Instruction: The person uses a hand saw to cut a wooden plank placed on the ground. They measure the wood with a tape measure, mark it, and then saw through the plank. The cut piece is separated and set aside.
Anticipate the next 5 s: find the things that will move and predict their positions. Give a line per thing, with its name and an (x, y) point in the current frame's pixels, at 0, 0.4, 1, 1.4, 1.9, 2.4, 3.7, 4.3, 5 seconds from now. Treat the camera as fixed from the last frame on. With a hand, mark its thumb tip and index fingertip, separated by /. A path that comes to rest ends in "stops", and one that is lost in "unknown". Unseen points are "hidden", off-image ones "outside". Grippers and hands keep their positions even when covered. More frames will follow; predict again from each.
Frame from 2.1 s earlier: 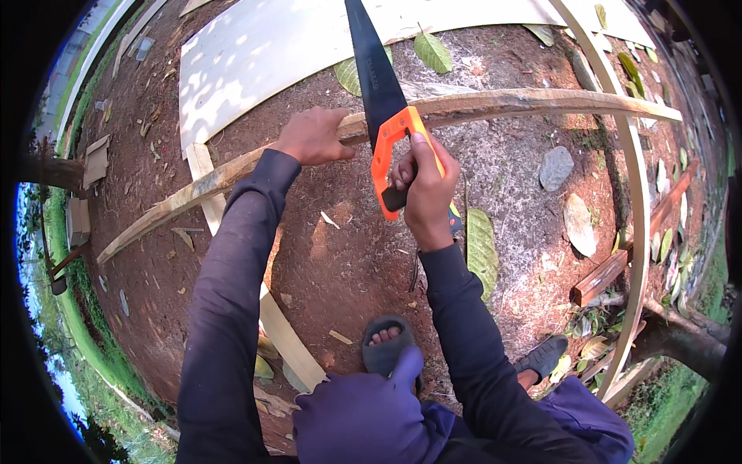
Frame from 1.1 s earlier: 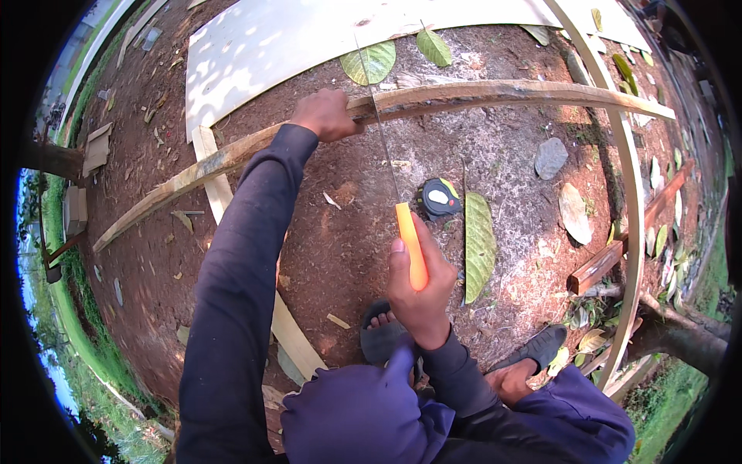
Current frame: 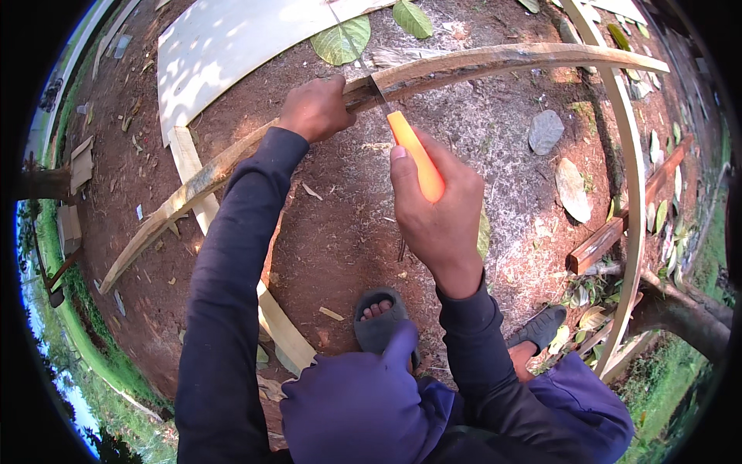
hand saw with orange handle: (393, 116) (381, 113) (417, 194) (412, 179) (395, 148) (422, 214) (418, 197) (398, 144) (415, 182)
long wooden plank with bark edge: (366, 90) (362, 90) (356, 82) (356, 85) (363, 104) (363, 113) (360, 104) (360, 97) (359, 98)
left hand: (351, 116)/(333, 96) (350, 116)/(331, 96) (345, 108)/(321, 92) (345, 105)/(322, 87) (350, 119)/(335, 100) (348, 132)/(331, 115) (347, 126)/(329, 110) (342, 126)/(324, 110) (336, 122)/(325, 107)
right hand: (399, 167)/(409, 135) (385, 159)/(396, 135) (419, 253)/(436, 211) (413, 239)/(428, 198) (399, 198)/(412, 164) (427, 257)/(434, 221) (421, 221)/(427, 188) (406, 192)/(410, 158) (423, 216)/(427, 183)

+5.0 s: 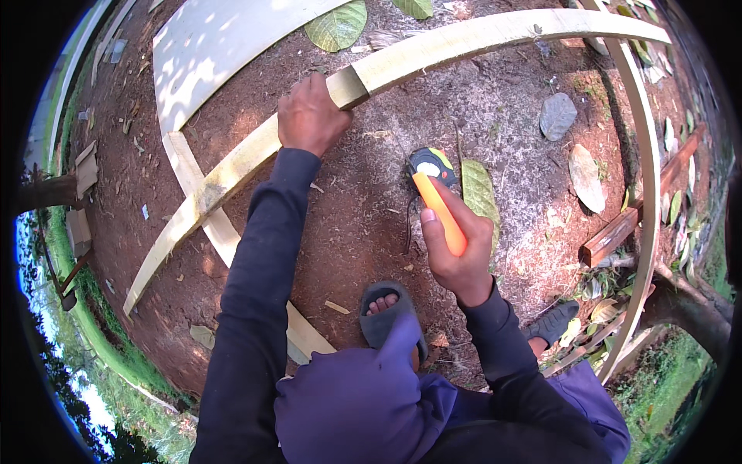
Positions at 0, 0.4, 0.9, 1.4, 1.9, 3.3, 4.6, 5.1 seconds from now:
hand saw with orange handle: (415, 172) (379, 115) (395, 166) (471, 129) (486, 99) outside (574, 175) (499, 160)
left hand: (334, 108)/(321, 93) (337, 101)/(320, 88) (337, 104)/(323, 89) (341, 109)/(323, 89) (351, 107)/(323, 87) (387, 123)/(332, 62) (329, 110)/(328, 97) (338, 84)/(336, 68)
right hand: (425, 208)/(429, 172) (374, 189)/(401, 127) (394, 235)/(417, 190) (475, 265)/(492, 206) (495, 216)/(507, 167) (535, 87)/(529, 56) (554, 237)/(572, 218) (496, 254)/(513, 220)

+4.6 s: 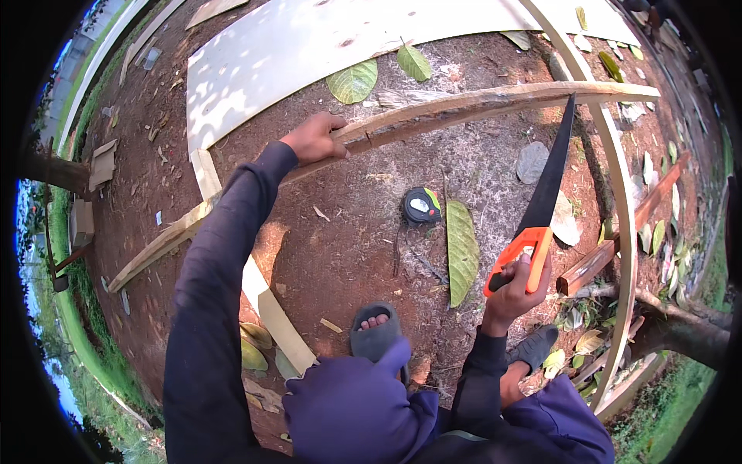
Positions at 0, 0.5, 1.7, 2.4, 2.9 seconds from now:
hand saw with orange handle: (541, 206) (476, 194) (393, 190) (366, 142) (381, 213)
long wooden plank with bark edge: (364, 133) (368, 123) (355, 119) (367, 120) (363, 117)
left hand: (346, 152)/(345, 141) (355, 131)/(353, 117) (336, 160)/(331, 109) (342, 130)/(339, 114) (341, 134)/(336, 120)
right hand: (526, 258)/(542, 244) (474, 270)/(488, 243) (399, 244)/(410, 217) (370, 184)/(383, 154) (375, 236)/(389, 209)

